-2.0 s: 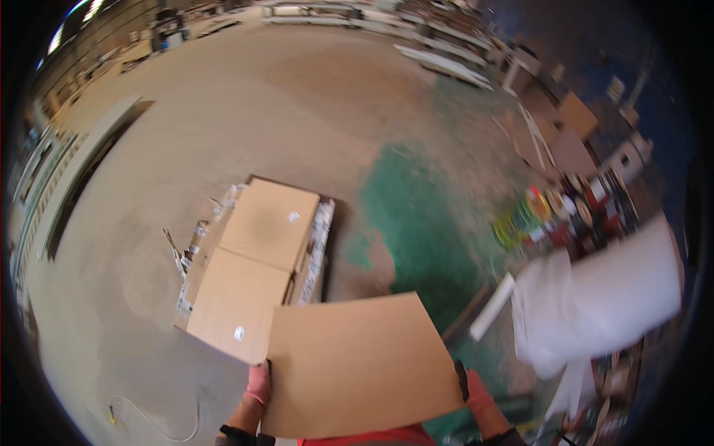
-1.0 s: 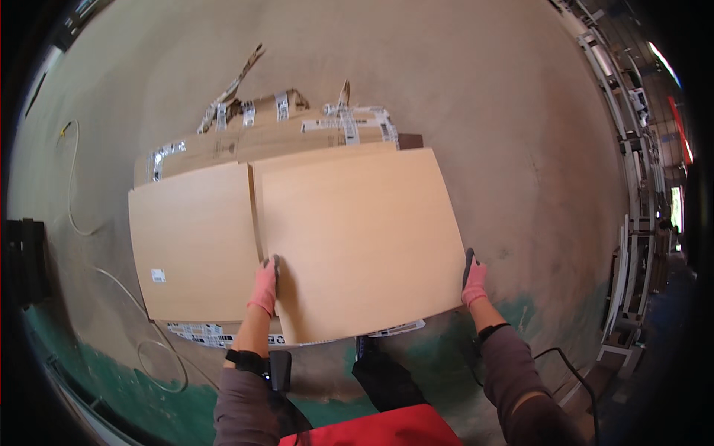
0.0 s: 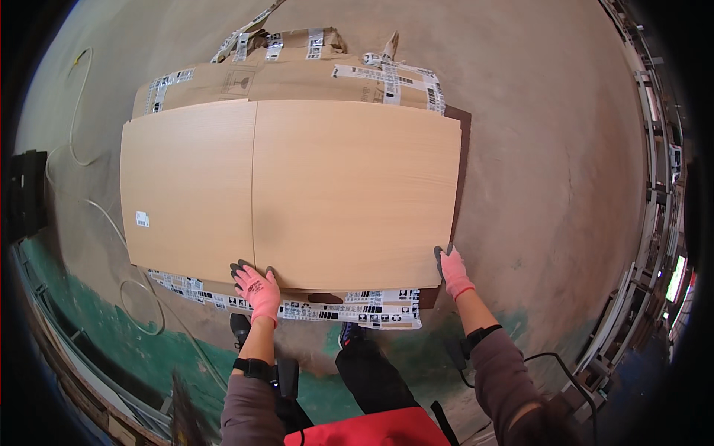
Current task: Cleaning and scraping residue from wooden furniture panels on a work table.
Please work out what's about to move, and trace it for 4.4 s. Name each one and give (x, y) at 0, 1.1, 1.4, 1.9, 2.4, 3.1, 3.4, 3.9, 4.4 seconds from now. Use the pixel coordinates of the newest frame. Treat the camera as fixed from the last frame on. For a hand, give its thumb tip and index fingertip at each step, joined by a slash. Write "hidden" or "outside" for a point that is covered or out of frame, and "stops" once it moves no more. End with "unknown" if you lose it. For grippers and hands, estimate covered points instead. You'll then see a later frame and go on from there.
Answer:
plain light wood panel: (357, 194) (206, 226) stops
left hand: (270, 273)/(242, 265) outside/(252, 444) outside (174, 427)/(172, 421) (98, 384)/(95, 376) (46, 318)/(48, 318) unknown
right hand: (438, 250)/(448, 246) (272, 392)/(293, 378) (162, 400)/(176, 388) (114, 324)/(123, 310) (33, 260)/(39, 256) (22, 218)/(25, 220) (30, 204)/(32, 207) unknown

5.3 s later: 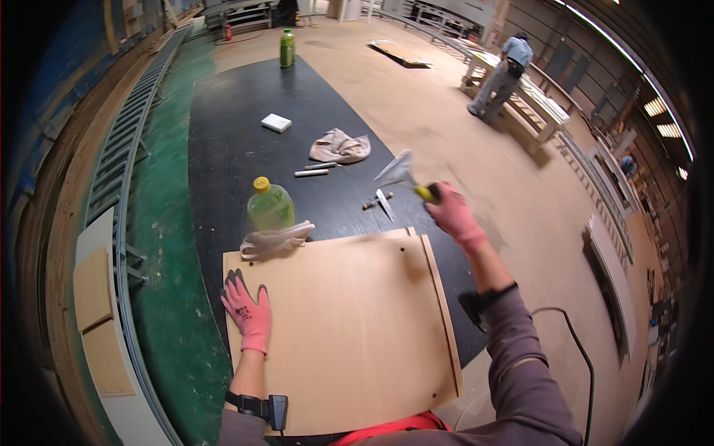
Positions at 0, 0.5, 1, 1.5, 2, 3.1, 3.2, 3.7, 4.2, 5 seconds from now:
yellow-handled scraper: (419, 188) (490, 351) (487, 396) (456, 423) (455, 421) (461, 370) (460, 364) (456, 319) (441, 252) (445, 251)
folded off-white cloth: (276, 240) (271, 234) (377, 355) (340, 274) (332, 261) (339, 259) (339, 257) (343, 258) stops
left hand: (263, 290)/(234, 276) (246, 238)/(235, 231) (311, 359)/(319, 330) (324, 274)/(318, 252) (317, 260)/(310, 239) (320, 257)/(312, 239) (320, 257)/(312, 239) (321, 261)/(314, 242) (325, 264)/(316, 245) unknown
right hand: (428, 204)/(431, 191) (485, 361)/(490, 352) (483, 408)/(495, 389) (454, 437)/(460, 421) (455, 431)/(458, 415) (465, 381)/(462, 365) (466, 375)/(463, 360) (463, 332)/(458, 319) (450, 261)/(440, 257) (455, 259)/(443, 250)

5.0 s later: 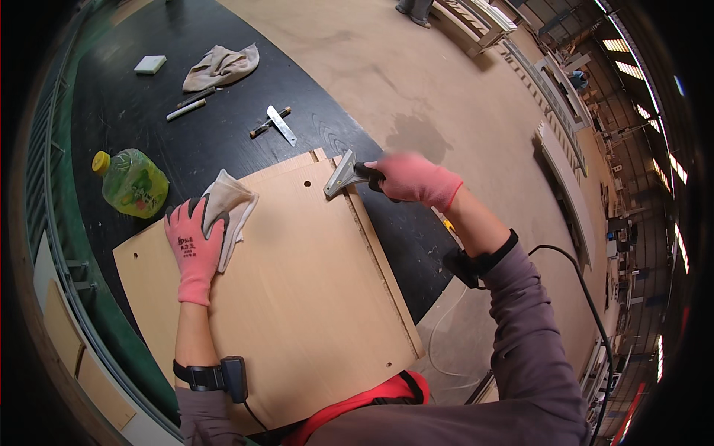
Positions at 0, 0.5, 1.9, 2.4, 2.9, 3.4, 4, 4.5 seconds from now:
yellow-handled scraper: (371, 174) (370, 167) (340, 179) (319, 179) (220, 209) (140, 245) (127, 250) (119, 259)
folded off-white cloth: (229, 209) (230, 208) (228, 213) (177, 296) (208, 400) (210, 394) stops
right hand: (387, 184)/(369, 171) (387, 171)/(366, 162) (356, 180)/(339, 179) (334, 178)/(314, 175) (231, 207)/(222, 205) (144, 245)/(146, 241) (131, 246)/(134, 244) (125, 271)/(118, 255)

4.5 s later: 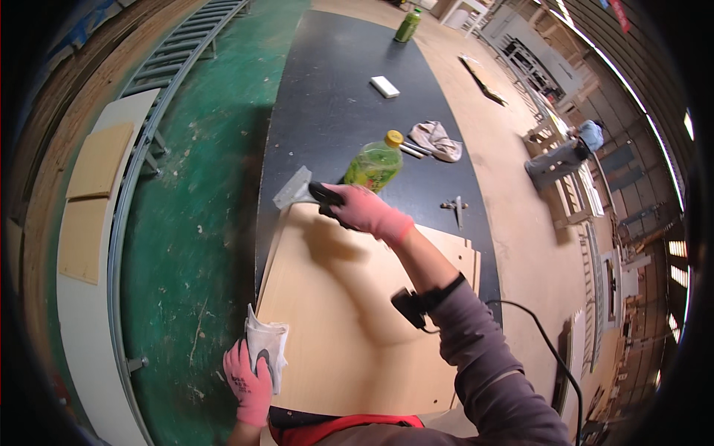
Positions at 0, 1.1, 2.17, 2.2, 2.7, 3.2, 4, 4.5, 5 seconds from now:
yellow-handled scraper: (324, 195) (475, 382) (467, 391) (466, 390) (473, 387) (472, 386) (473, 388) (468, 387) (463, 385)
folded off-white cloth: (267, 346) (317, 351) (322, 353) stops
left hand: (262, 361)/(243, 343) (311, 362)/(298, 350) (315, 365)/(303, 352) stops
right hand: (327, 207)/(319, 191) (478, 390)/(464, 388) (469, 398)/(458, 396) (469, 397)/(457, 396) (480, 392)/(465, 394) (480, 392)/(463, 394) (475, 396)/(463, 395) (475, 393)/(459, 394) (469, 391)/(453, 392)

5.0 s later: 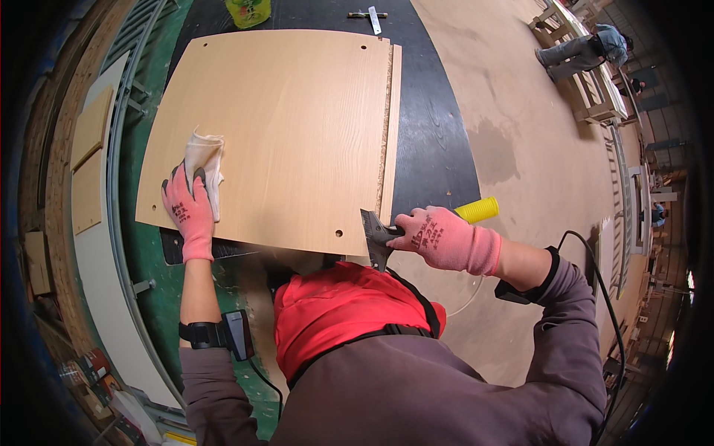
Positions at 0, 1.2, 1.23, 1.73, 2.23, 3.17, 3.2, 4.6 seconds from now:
yellow-handled scraper: (405, 232) (326, 218) (317, 217) (201, 203) (147, 205) (161, 207) (159, 214) (258, 71)
folded off-white cloth: (205, 168) (123, 226) (119, 235) (141, 262) (148, 244) (159, 230) (159, 229) (211, 139)
left hand: (197, 179)/(183, 164) (119, 242)/(122, 235) (117, 249)/(118, 242) (134, 270)/(137, 266) (141, 250)/(144, 246) (150, 234)/(153, 228) (150, 233)/(153, 227) (197, 142)/(210, 118)
right hand: (416, 243)/(389, 241) (319, 240)/(314, 231) (310, 239)/(306, 230) (197, 219)/(197, 216) (150, 221)/(142, 193) (157, 215)/(159, 199) (156, 219)/(158, 202) (248, 69)/(258, 59)

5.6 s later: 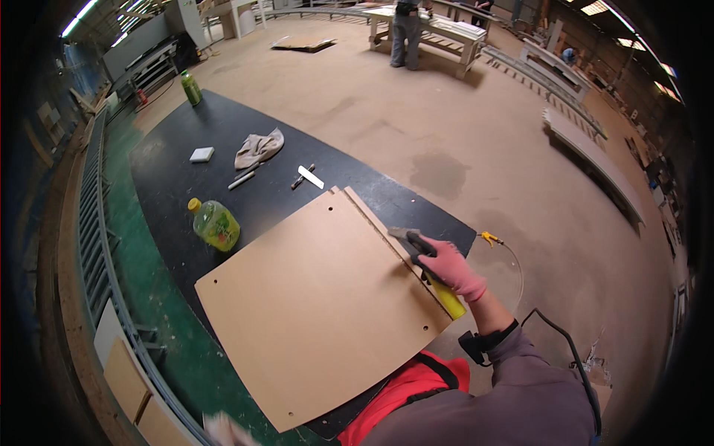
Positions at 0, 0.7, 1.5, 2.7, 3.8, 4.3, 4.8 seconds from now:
grooved wood panel with corner holes: (321, 307) (321, 307) (321, 307) (305, 300) (300, 282) (215, 225) (263, 285)
yellow-handled scraper: (422, 259) (521, 283) (485, 285) (386, 250) (397, 225) (397, 138) (420, 147)
folded off-white cloth: (226, 430) (422, 245) (437, 358) (227, 359) (199, 353) (133, 352) (110, 391)
left hand: outside/(228, 440) (425, 257)/(426, 246) (429, 373)/(439, 364) (221, 339)/(215, 338) (184, 317)/(173, 306) (125, 327)/(106, 330) (133, 401)/(105, 389)
right hand: (419, 258)/(415, 239) (516, 271)/(514, 258) (482, 277)/(479, 260) (377, 232)/(381, 226) (390, 208)/(387, 206) (394, 109)/(379, 101) (429, 155)/(408, 146)

